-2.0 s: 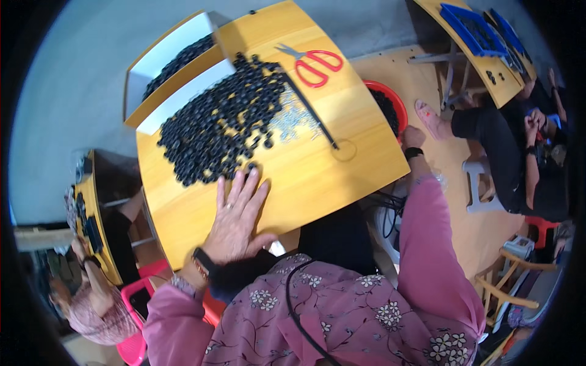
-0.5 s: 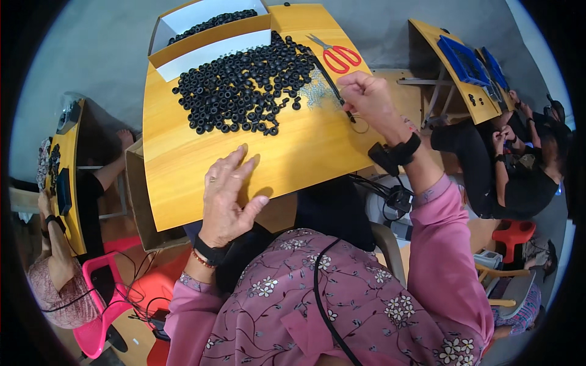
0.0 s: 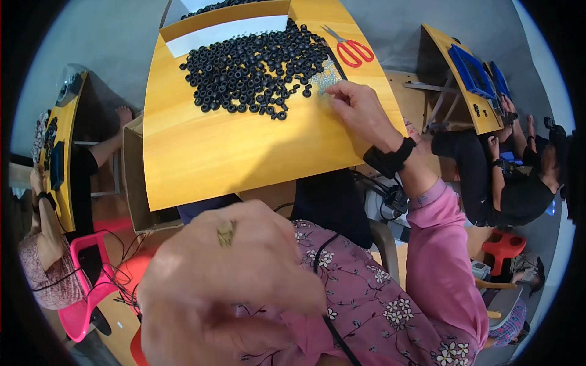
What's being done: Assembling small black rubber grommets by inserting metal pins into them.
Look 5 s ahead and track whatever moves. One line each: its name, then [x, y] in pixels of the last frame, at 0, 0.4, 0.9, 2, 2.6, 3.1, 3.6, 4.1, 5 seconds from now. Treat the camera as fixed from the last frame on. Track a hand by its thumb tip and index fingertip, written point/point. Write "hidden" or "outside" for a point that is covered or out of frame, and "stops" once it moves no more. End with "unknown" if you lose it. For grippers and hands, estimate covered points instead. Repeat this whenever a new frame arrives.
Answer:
black rubber grommet: [307, 93] [306, 92] [297, 102] [278, 151] [257, 144] [260, 147] stops
small metal pin: hidden hidden hidden hidden hidden hidden hidden [343, 93] [264, 145]
left hand: [322, 330]/[336, 278] [314, 345]/[342, 331] [251, 319]/[258, 295] [271, 150]/[275, 143] [254, 146]/[256, 138] [257, 147]/[259, 139] [258, 148]/[263, 140] [258, 147]/[260, 138] [265, 150]/[265, 143]
right hand: [334, 100]/[332, 95] [314, 93]/[310, 90] [302, 101]/[301, 96] [300, 151]/[295, 138] [343, 95]/[340, 93] [360, 88]/[357, 87] [353, 101]/[347, 99] [349, 93]/[344, 91] [273, 142]/[267, 140]

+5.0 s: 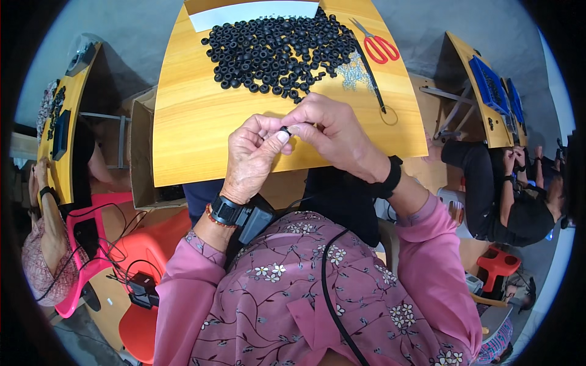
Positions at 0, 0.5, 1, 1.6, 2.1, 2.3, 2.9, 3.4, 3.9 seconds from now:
small black cap: hidden hidden hidden [322, 91] [307, 108] [303, 111] [289, 123] [286, 125] [288, 128]
right hand: [296, 127]/[290, 123] [294, 138]/[287, 135] [322, 91]/[322, 88] [323, 88]/[324, 91] [316, 101]/[304, 100] [313, 109]/[302, 107] [298, 123]/[290, 120] [296, 125]/[288, 123] [298, 128]/[290, 125]

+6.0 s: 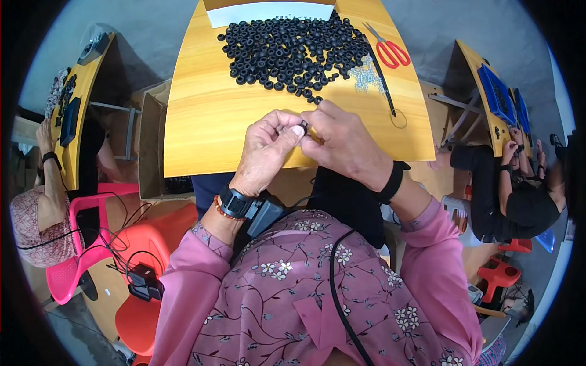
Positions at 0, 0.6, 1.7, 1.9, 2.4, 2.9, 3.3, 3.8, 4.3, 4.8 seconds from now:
black rubber grommet: [318, 101] [318, 101] [318, 101] [318, 101] [318, 101] [318, 101] [327, 101] [315, 126] [310, 127] [308, 127]
left hand: [300, 127]/[304, 125] [302, 131]/[305, 130] [297, 128]/[302, 126] [297, 129]/[302, 127] [300, 130]/[303, 129] [210, 93]/[207, 86] [148, 119]/[137, 118] [312, 128]/[310, 114] [305, 126]/[311, 119] [308, 129]/[311, 121]
right hand: [309, 137]/[313, 126] [308, 142]/[310, 127] [302, 138]/[304, 125] [305, 137]/[315, 128] [308, 140]/[314, 132] [326, 104]/[324, 91] [332, 108]/[330, 100] [315, 135]/[317, 124] [387, 98]/[384, 93] [381, 101]/[376, 97]

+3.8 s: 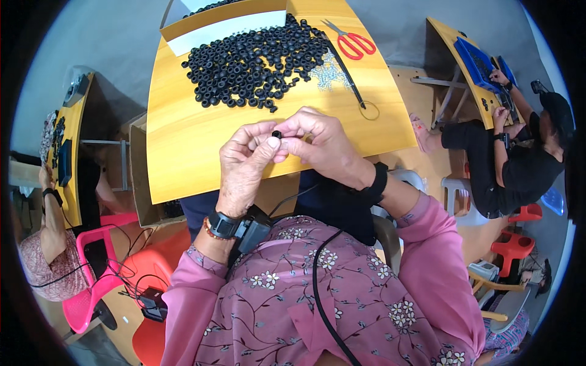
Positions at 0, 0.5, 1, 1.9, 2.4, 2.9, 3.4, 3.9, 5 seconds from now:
small black cap: [273, 109] [273, 109] [273, 109] [273, 109] [273, 109] [273, 109] [273, 109] hidden [288, 115]
left hand: [275, 138]/[274, 124] [270, 137]/[275, 129] [273, 140]/[276, 130] [278, 141]/[276, 132] [284, 146]/[278, 136] [283, 144]/[280, 139] [282, 144]/[278, 138] stops
right hand: [279, 144]/[280, 133] [353, 92]/[351, 88] [348, 96]/[344, 93] [330, 102]/[334, 100] [293, 139]/[295, 130] [292, 139]/[285, 134] [296, 139]/[285, 133] [278, 111]/[286, 108] [294, 119]/[288, 108]

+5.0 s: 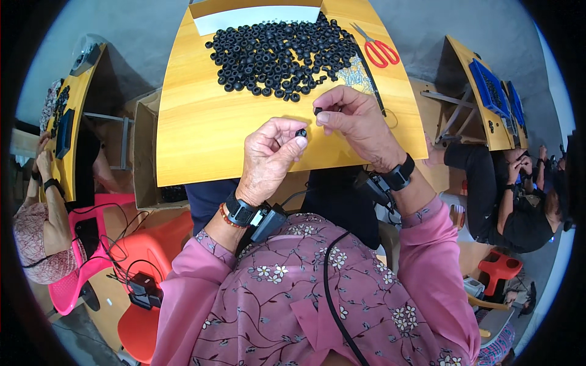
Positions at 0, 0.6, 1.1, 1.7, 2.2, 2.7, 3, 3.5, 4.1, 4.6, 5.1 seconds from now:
small black cap: [318, 112] [316, 116] [309, 125] [304, 132] [306, 134] [304, 133] [302, 132] [304, 134] [306, 137] stops
right hand: [321, 117]/[317, 105] [321, 120]/[315, 109] [315, 130]/[311, 121] [311, 135]/[311, 129] [314, 139]/[310, 133] [312, 137]/[305, 134] [314, 138]/[298, 126] [314, 138]/[301, 130] [314, 140]/[308, 133] [314, 144]/[310, 136] [316, 145]/[313, 136]

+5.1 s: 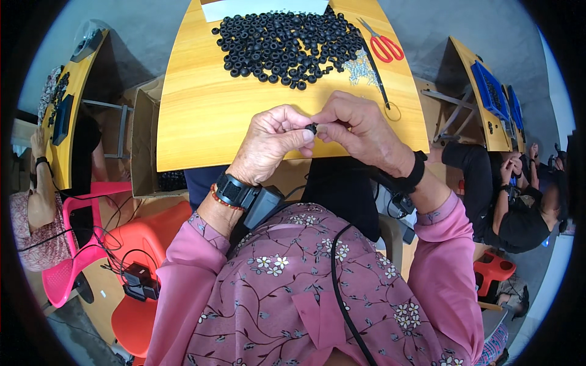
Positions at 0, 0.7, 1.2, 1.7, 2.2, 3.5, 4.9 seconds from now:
black rubber grommet: [310, 129] [310, 131] [311, 130] [309, 130] [307, 128] [311, 124] [272, 95]
left hand: [311, 133]/[309, 126] [312, 135]/[307, 128] [313, 135]/[310, 127] [311, 135]/[310, 127] [312, 132]/[311, 126] [311, 128]/[312, 131] [267, 100]/[271, 103]
right hand: [322, 132]/[320, 123] [323, 131]/[321, 125] [327, 127]/[318, 122] [322, 132]/[324, 126] [321, 130]/[309, 124] [317, 137]/[318, 121] [377, 106]/[378, 102]

